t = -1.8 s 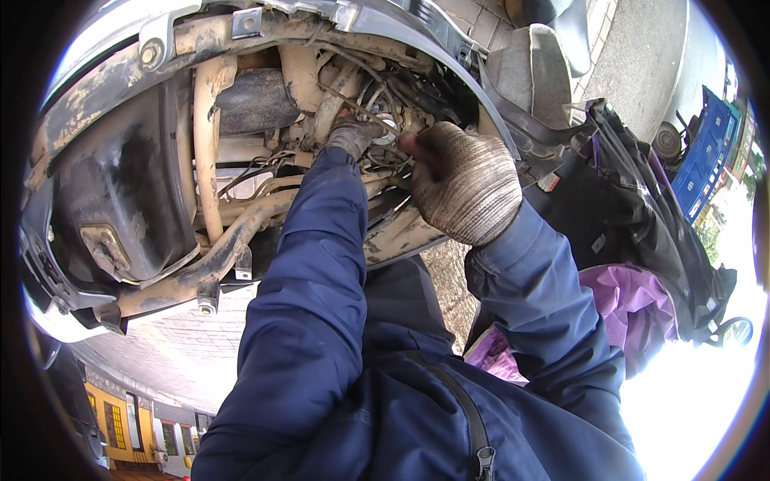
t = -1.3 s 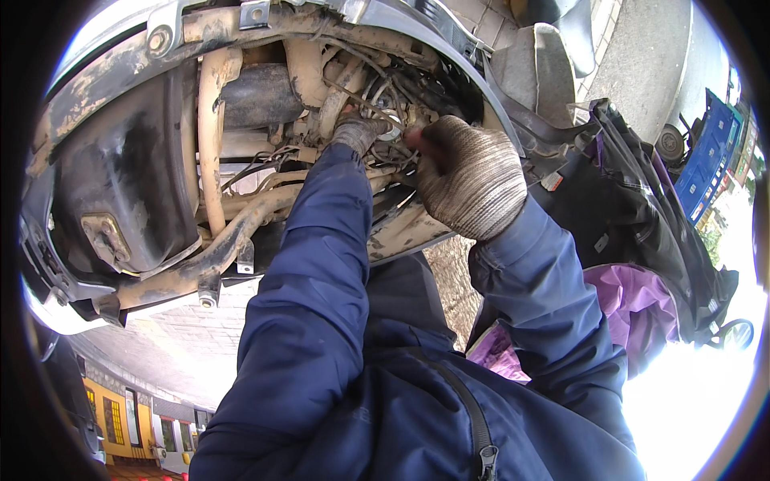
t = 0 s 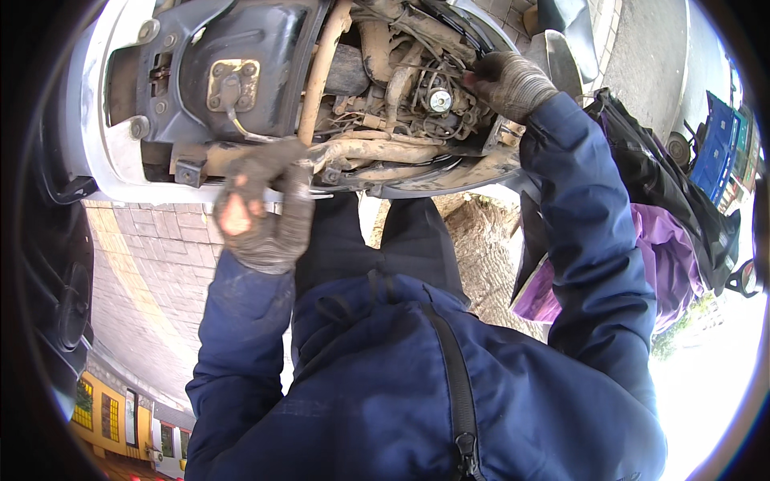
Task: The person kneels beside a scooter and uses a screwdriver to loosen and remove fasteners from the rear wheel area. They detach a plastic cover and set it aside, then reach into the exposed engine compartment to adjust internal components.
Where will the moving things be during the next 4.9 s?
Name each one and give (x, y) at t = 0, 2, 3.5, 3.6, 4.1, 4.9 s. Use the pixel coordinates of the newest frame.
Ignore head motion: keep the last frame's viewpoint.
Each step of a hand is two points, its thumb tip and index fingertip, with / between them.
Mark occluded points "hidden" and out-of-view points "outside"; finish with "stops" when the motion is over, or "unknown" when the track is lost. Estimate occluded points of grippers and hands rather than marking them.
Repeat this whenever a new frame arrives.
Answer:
red-handled screwdriver: (469, 79) (502, 191) (501, 158) (500, 159) (513, 141) (523, 159)
left hand: (297, 170)/(298, 151) (177, 89)/(166, 69) (182, 107)/(167, 88) (183, 108)/(168, 88) (185, 110)/(173, 89) (195, 130)/(184, 113)
right hand: (462, 84)/(480, 77) (502, 198)/(508, 197) (501, 162)/(505, 161) (501, 163)/(505, 161) (511, 138)/(519, 146) (524, 156)/(524, 167)

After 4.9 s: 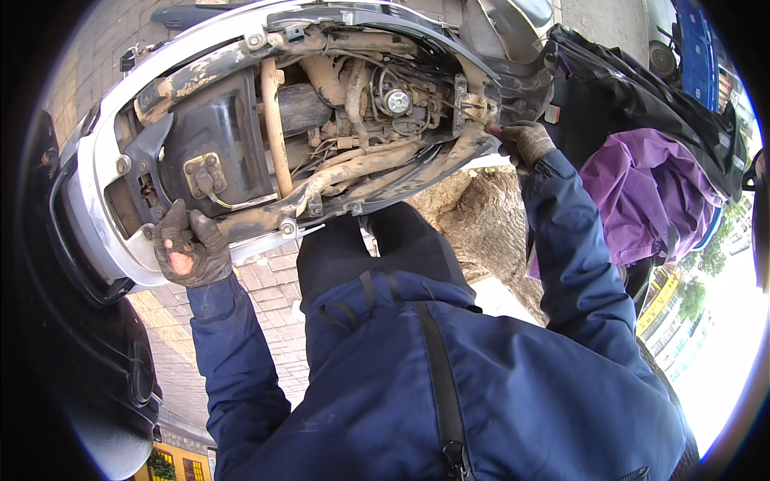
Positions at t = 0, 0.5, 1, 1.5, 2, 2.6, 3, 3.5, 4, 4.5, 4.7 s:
red-handled screwdriver: (491, 129) (491, 127) (491, 129) (479, 119) (480, 106) (482, 107) (479, 113) (476, 110) stops
right hand: (490, 126)/(495, 135) (490, 128)/(495, 133) (489, 128)/(495, 134) (477, 120)/(484, 123) (498, 127)/(490, 113) (489, 102)/(490, 92) (486, 128)/(479, 111) (478, 118)/(479, 111) (474, 114)/(479, 108) (480, 106)/(483, 91) (484, 112)/(489, 109)

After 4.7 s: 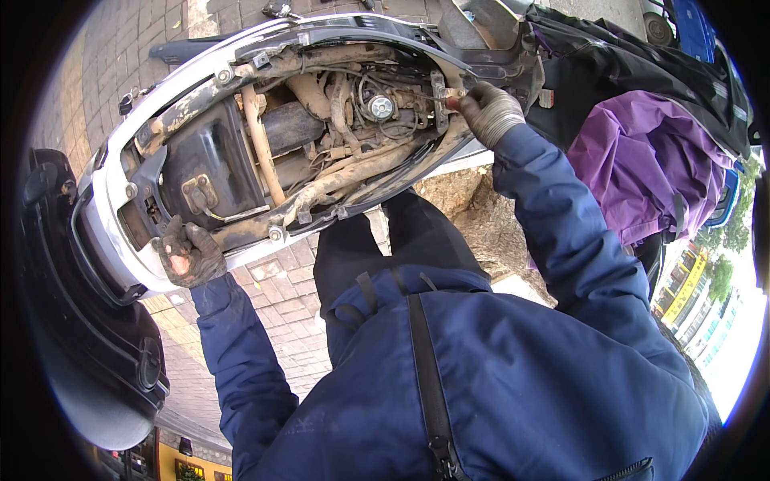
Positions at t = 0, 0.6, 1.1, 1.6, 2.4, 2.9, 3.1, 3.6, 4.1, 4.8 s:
right hand: (460, 104)/(467, 100) (467, 97)/(471, 89) (458, 102)/(458, 81) (466, 101)/(464, 88) (459, 102)/(463, 91) (462, 114)/(460, 98) (464, 105)/(466, 98) (451, 114)/(456, 106) (462, 105)/(465, 98) (469, 120)/(468, 108)

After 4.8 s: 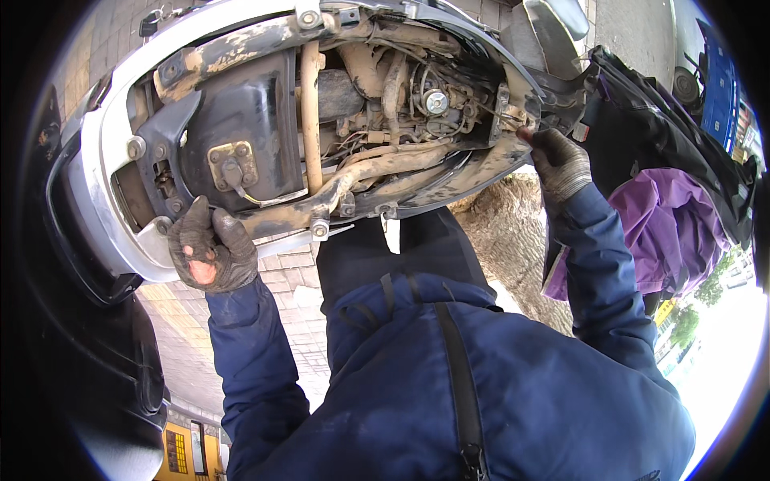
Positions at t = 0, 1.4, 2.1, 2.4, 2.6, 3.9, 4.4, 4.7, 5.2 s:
red-handled screwdriver: (523, 133) (512, 143) (516, 143) (531, 133) (532, 133) (481, 151) (519, 131) (497, 142) (509, 138)
left hand: (217, 212)/(199, 200) (418, 95)/(392, 90) (421, 98)/(382, 97) (417, 103)/(379, 101) (417, 103)/(381, 103) (422, 102)/(384, 103) (430, 105)/(388, 106) stops
right hand: (530, 146)/(531, 133) (521, 157)/(516, 148) (525, 161)/(520, 149) (542, 145)/(540, 137) (540, 141)/(540, 136) (482, 179)/(484, 159) (528, 142)/(530, 134) (503, 157)/(505, 148) (518, 151)/(516, 144)

